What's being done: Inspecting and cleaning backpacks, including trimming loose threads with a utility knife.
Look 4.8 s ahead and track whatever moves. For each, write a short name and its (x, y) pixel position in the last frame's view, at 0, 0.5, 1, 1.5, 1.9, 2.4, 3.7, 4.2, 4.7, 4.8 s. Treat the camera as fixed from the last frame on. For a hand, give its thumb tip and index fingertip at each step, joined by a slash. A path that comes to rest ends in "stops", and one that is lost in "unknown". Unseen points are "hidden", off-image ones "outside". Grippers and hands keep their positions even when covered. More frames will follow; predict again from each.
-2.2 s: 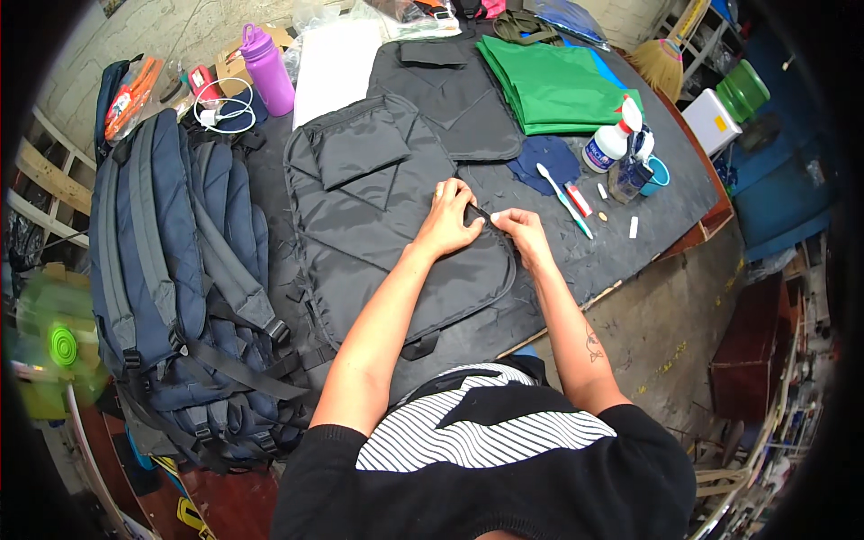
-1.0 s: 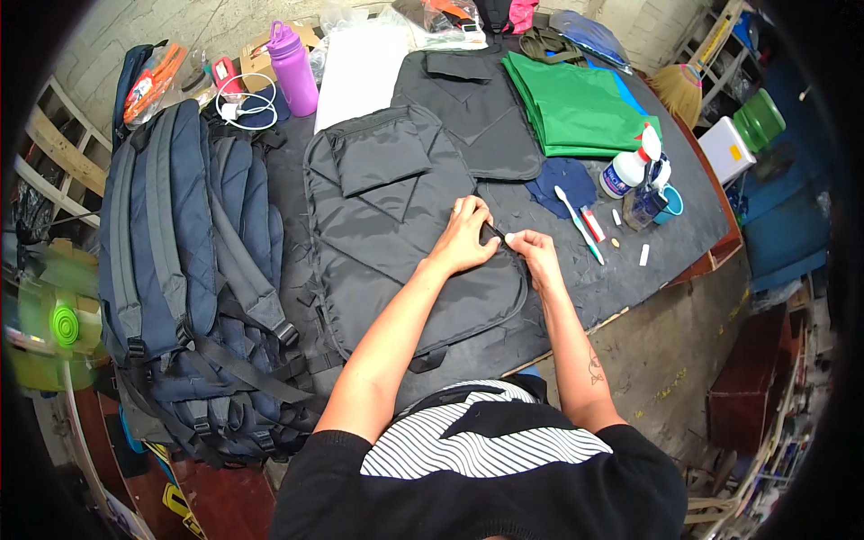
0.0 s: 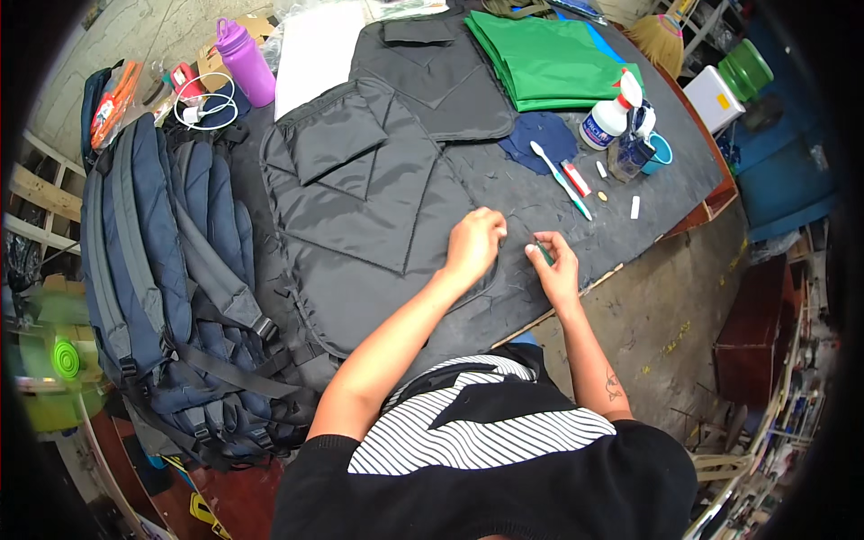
black backpack with flap pocket and V-shaped seams: (371, 216) (373, 220) (370, 219) (369, 218) (365, 219) (377, 210) (407, 160) (403, 157) stops
small green thread snips: (543, 250) (522, 255) (540, 253) (530, 250) (541, 235) (531, 206) (414, 228) (378, 253) (381, 248) (381, 245)
left hand: (500, 232)/(498, 229) (492, 230)/(489, 228) (490, 273)/(480, 262) (482, 264)/(471, 265) (477, 269)/(465, 267) (328, 265)/(311, 245) (365, 267)/(349, 245) (340, 257)/(345, 260) stops
right hand: (531, 247)/(537, 237) (515, 261)/(521, 247) (526, 253)/(532, 238) (511, 252)/(515, 239) (524, 229)/(526, 218) (508, 215)/(513, 203) (401, 237)/(405, 218) (382, 258)/(379, 244) stops

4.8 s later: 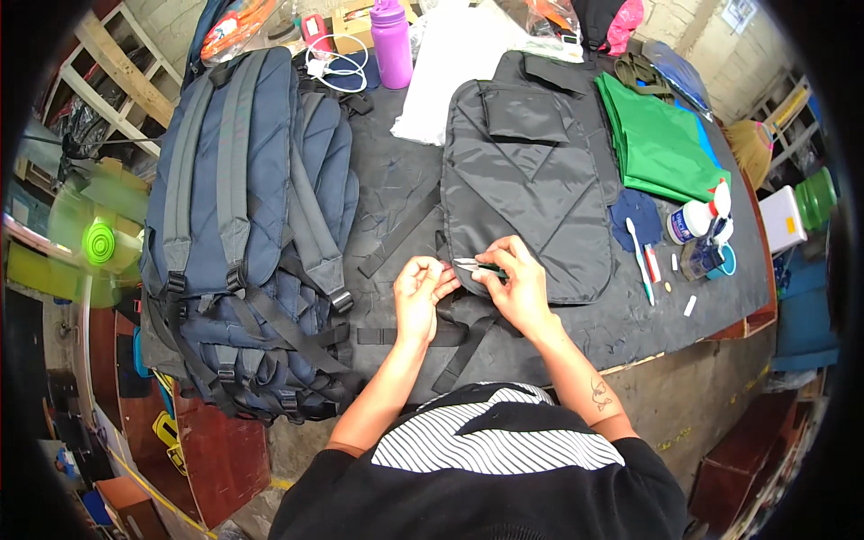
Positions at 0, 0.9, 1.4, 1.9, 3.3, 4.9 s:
small green thread snips: (479, 266) (482, 268) (468, 262) (486, 247) (477, 231) (462, 255)
left hand: (435, 264)/(437, 264) (440, 263)/(446, 263) (437, 258)/(441, 260) (441, 256)/(441, 250) (436, 220)/(436, 223) (444, 214)/(444, 221)
right hand: (478, 275)/(484, 262) (481, 274)/(487, 262) (475, 270)/(478, 256) (478, 250)/(484, 237) (470, 236)/(480, 223) (468, 236)/(456, 250)

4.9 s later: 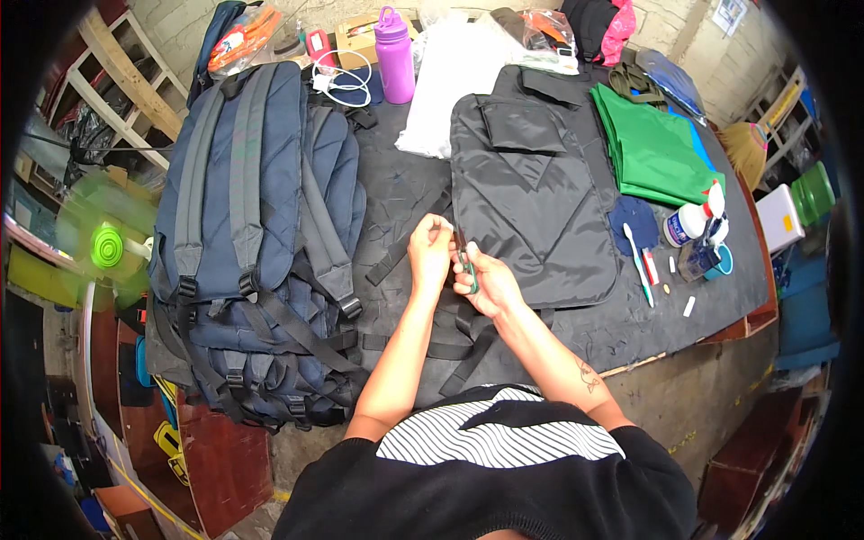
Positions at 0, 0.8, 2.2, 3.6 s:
black backpack with flap pocket and V-shaped seams: (531, 200) (534, 204) (537, 239) (533, 240)
small green thread snips: (466, 262) (479, 272) (469, 243) (587, 273)
left hand: (448, 223)/(448, 230) (457, 239)/(459, 246) (449, 234)/(451, 238) (501, 171)/(487, 145)
right hand: (471, 243)/(460, 257) (479, 252)/(472, 267) (476, 246)/(479, 237) (588, 268)/(572, 278)

